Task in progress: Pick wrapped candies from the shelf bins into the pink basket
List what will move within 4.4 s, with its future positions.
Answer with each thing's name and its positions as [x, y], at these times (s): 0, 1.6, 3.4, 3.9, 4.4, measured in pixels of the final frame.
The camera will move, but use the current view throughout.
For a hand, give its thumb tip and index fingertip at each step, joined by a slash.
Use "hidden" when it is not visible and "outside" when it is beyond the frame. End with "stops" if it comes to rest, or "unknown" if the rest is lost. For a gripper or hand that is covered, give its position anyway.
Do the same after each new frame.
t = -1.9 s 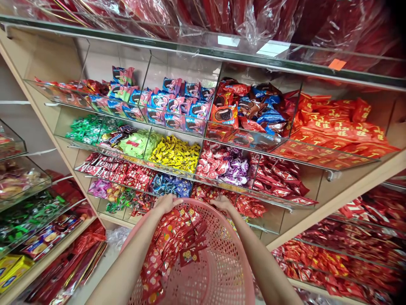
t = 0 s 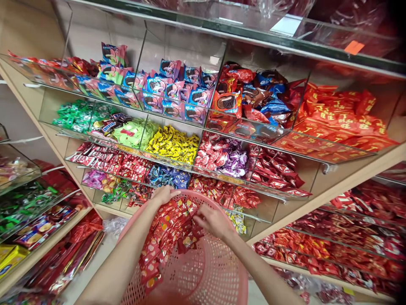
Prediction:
small red wrapped candy: hidden [188, 240] [222, 188] hidden hidden
right hand: [198, 218]/[200, 218] [191, 241]/[187, 235] [216, 192]/[221, 189] unknown

